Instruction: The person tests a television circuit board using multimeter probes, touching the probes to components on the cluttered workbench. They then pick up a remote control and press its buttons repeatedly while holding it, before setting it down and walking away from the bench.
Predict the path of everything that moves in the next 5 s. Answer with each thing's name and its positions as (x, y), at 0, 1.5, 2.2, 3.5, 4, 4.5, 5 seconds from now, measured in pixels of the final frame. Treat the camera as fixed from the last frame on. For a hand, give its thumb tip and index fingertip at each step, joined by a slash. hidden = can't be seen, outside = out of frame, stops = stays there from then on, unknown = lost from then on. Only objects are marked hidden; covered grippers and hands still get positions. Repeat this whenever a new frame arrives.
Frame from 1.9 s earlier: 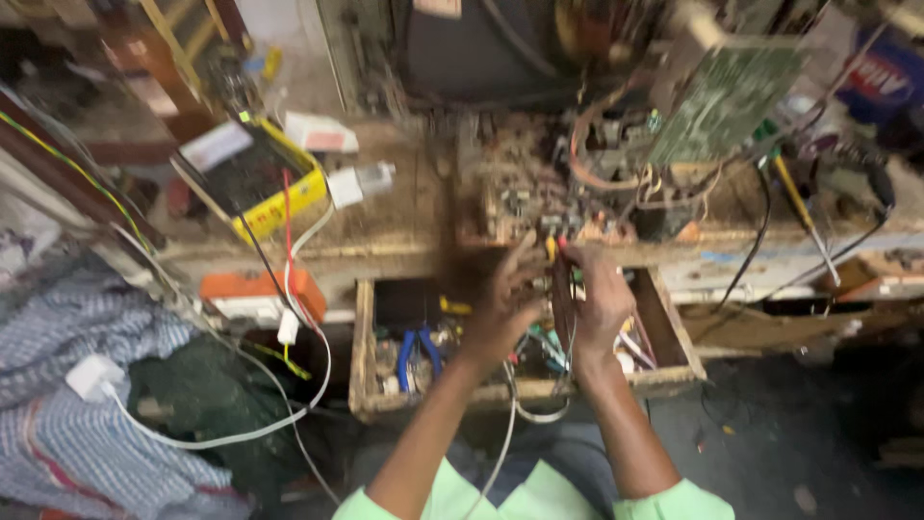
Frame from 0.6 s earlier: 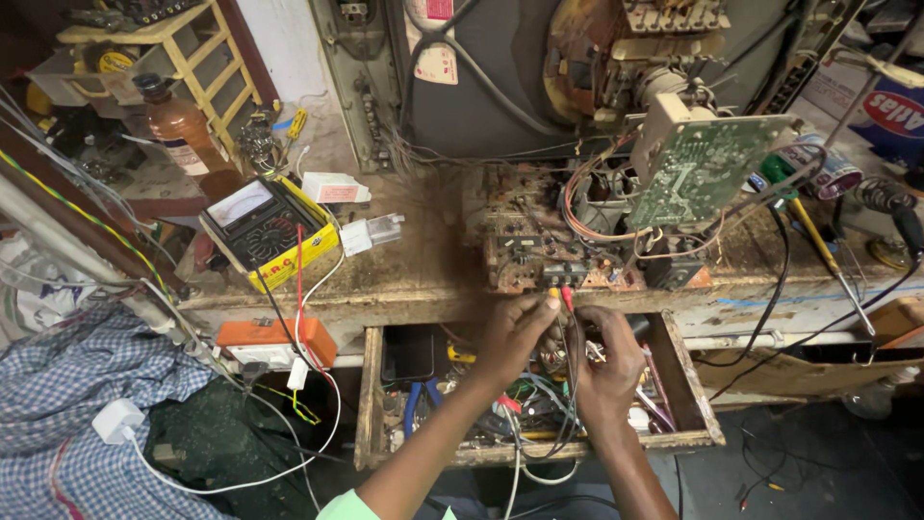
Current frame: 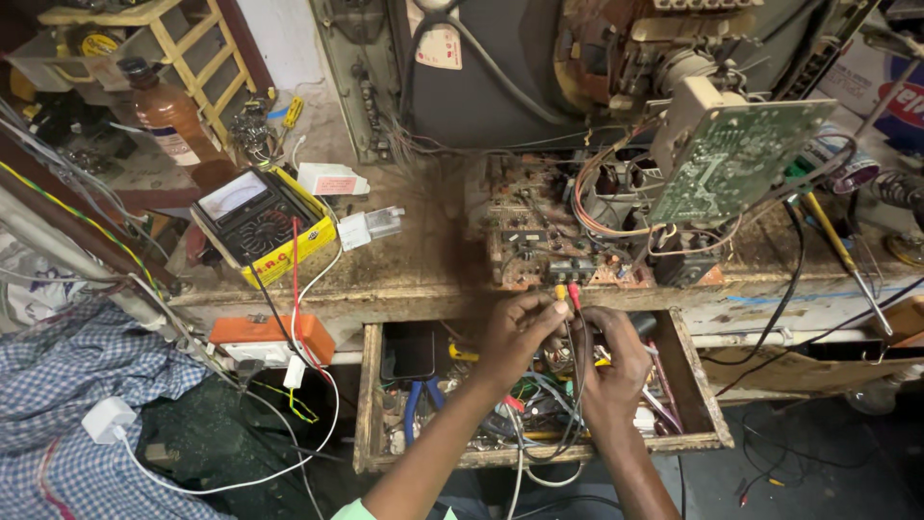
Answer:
left hand: (561, 310)/(568, 316) (556, 306)/(560, 309) (559, 305)/(558, 304) stops
right hand: (578, 323)/(582, 315) (586, 299)/(594, 285) (578, 303)/(592, 283) (593, 311)/(611, 283) (592, 304)/(606, 280) (592, 301)/(601, 278) (589, 300)/(594, 285)

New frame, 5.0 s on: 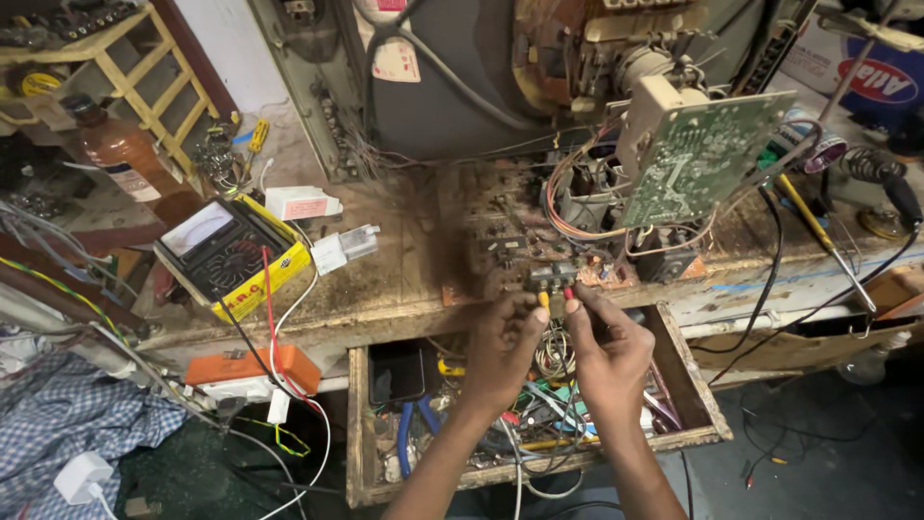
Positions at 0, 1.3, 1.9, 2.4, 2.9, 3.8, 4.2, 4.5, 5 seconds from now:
AV cable with yellow and red plugs: (557, 315) (553, 319) (551, 315) (551, 317) (560, 336) (565, 365) (567, 361) stops
left hand: (544, 315)/(541, 307) (545, 318)/(538, 302) (544, 315)/(540, 304) (542, 316)/(537, 306) (548, 322)/(549, 317) (485, 314)/(509, 334) (510, 314)/(515, 338) (517, 338)/(513, 316) (554, 344)/(549, 341)
right hand: (573, 305)/(577, 288) (562, 314)/(580, 294) (560, 295)/(578, 291) (571, 305)/(573, 302) (560, 344)/(558, 349) (636, 339)/(634, 347) (638, 367)/(633, 370) (646, 417)/(628, 403) (626, 376)/(625, 359)

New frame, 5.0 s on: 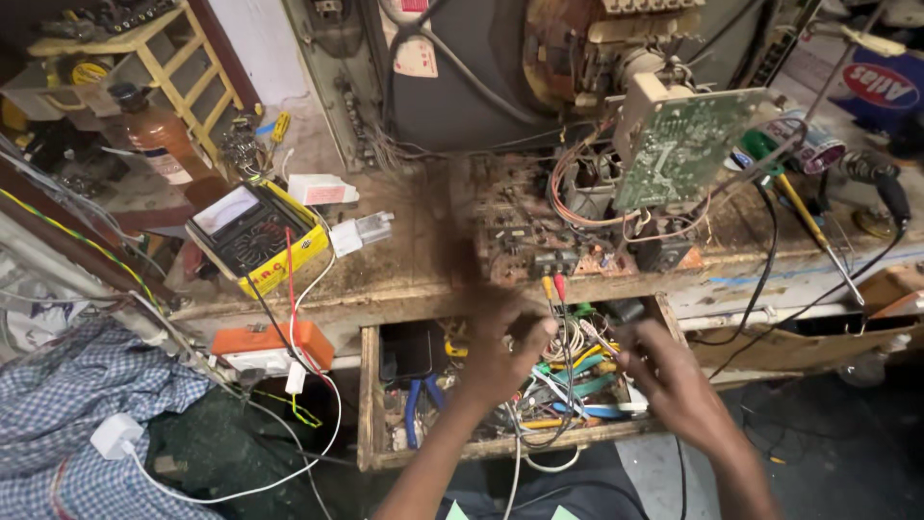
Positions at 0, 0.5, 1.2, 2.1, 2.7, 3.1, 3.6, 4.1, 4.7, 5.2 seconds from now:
left hand: (555, 323)/(550, 321) (558, 336)/(562, 306) (558, 330)/(558, 320) (561, 334)/(564, 306) stops
right hand: (623, 359)/(623, 343) (684, 323)/(696, 319) (690, 315)/(700, 309) (675, 317)/(687, 310) stops

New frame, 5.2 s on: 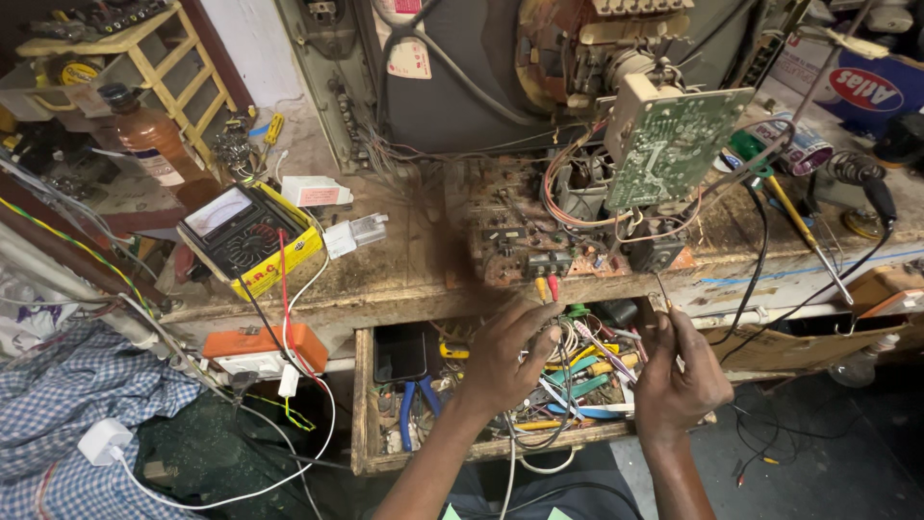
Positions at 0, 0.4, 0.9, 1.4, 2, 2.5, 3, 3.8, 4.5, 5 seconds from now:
small yellow-handled screwdriver: (667, 300) (666, 300) (667, 300) (667, 301) (666, 300) (667, 300) (649, 317) (597, 350) hidden hidden
left hand: (556, 334)/(559, 306) (555, 334)/(559, 306) (555, 336)/(558, 305) (557, 333)/(558, 305) (554, 334)/(557, 306) (556, 335)/(558, 305) (550, 334)/(553, 307) (550, 333)/(553, 315) (568, 351)/(567, 307) (563, 348)/(571, 319)
right hand: (668, 319)/(676, 307) (669, 319)/(675, 307) (668, 317)/(679, 306) (667, 318)/(675, 309) (668, 319)/(677, 309) (672, 317)/(680, 309) (655, 332)/(663, 322) (586, 358)/(584, 344) unknown

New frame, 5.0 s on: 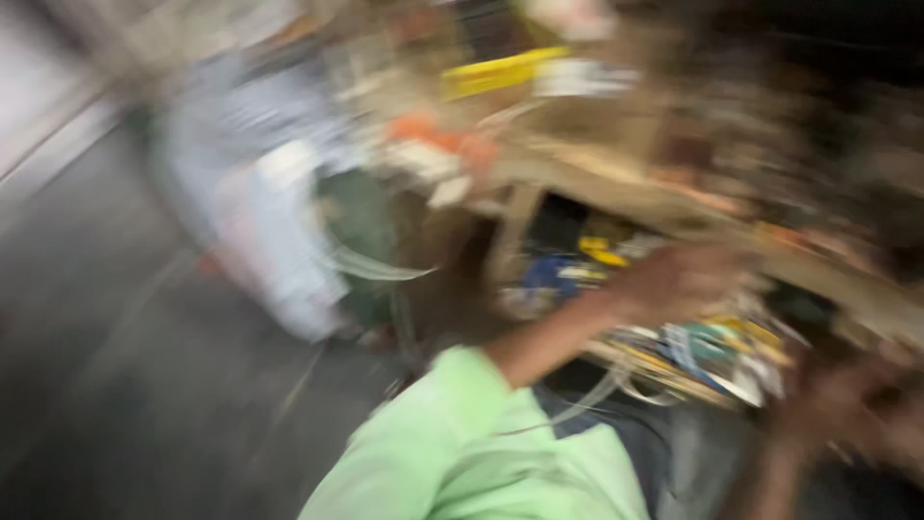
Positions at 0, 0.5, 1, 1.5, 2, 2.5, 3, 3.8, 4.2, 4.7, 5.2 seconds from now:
small yellow-handled screwdriver: hidden outside outside outside outside outside outside (807, 322) (746, 349) (755, 352) (768, 351)
left hand: (725, 306)/(761, 284) (753, 282)/(774, 265) (746, 285)/(760, 272) (772, 283)/(788, 269) (772, 283)/(784, 269) (770, 283)/(783, 268) (770, 283)/(781, 268) (765, 285)/(780, 269) (763, 281)/(781, 262) (745, 265)/(768, 249) (737, 254)/(749, 243)

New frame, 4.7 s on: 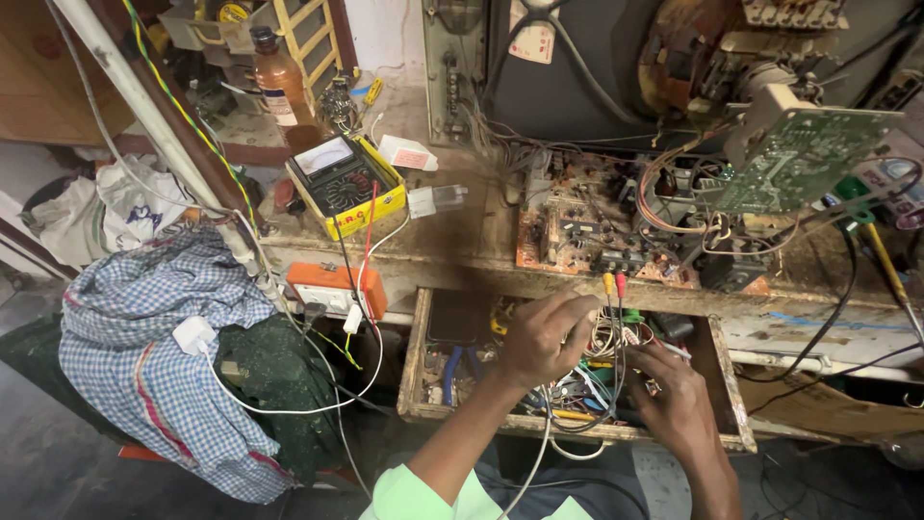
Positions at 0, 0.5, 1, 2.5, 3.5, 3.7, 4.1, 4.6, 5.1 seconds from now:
small yellow-handled screwdriver: (648, 380) (651, 377) (668, 379) (668, 379) (636, 376) (634, 373) (636, 377) (642, 382) (654, 383)
left hand: (589, 315)/(597, 299) (582, 308)/(585, 297) (572, 328)/(577, 318) (528, 347)/(526, 335) (568, 377)/(565, 359) (565, 372)/(563, 356) (563, 375)/(562, 359) (568, 375)/(567, 356) (576, 366)/(572, 344)
right hand: (630, 380)/(627, 351) (633, 374)/(626, 353) (648, 360)/(644, 344) (649, 364)/(646, 350) (612, 361)/(617, 346) (608, 359)/(611, 345) (612, 361)/(616, 346) (621, 365)/(621, 348) (629, 355)/(630, 343)

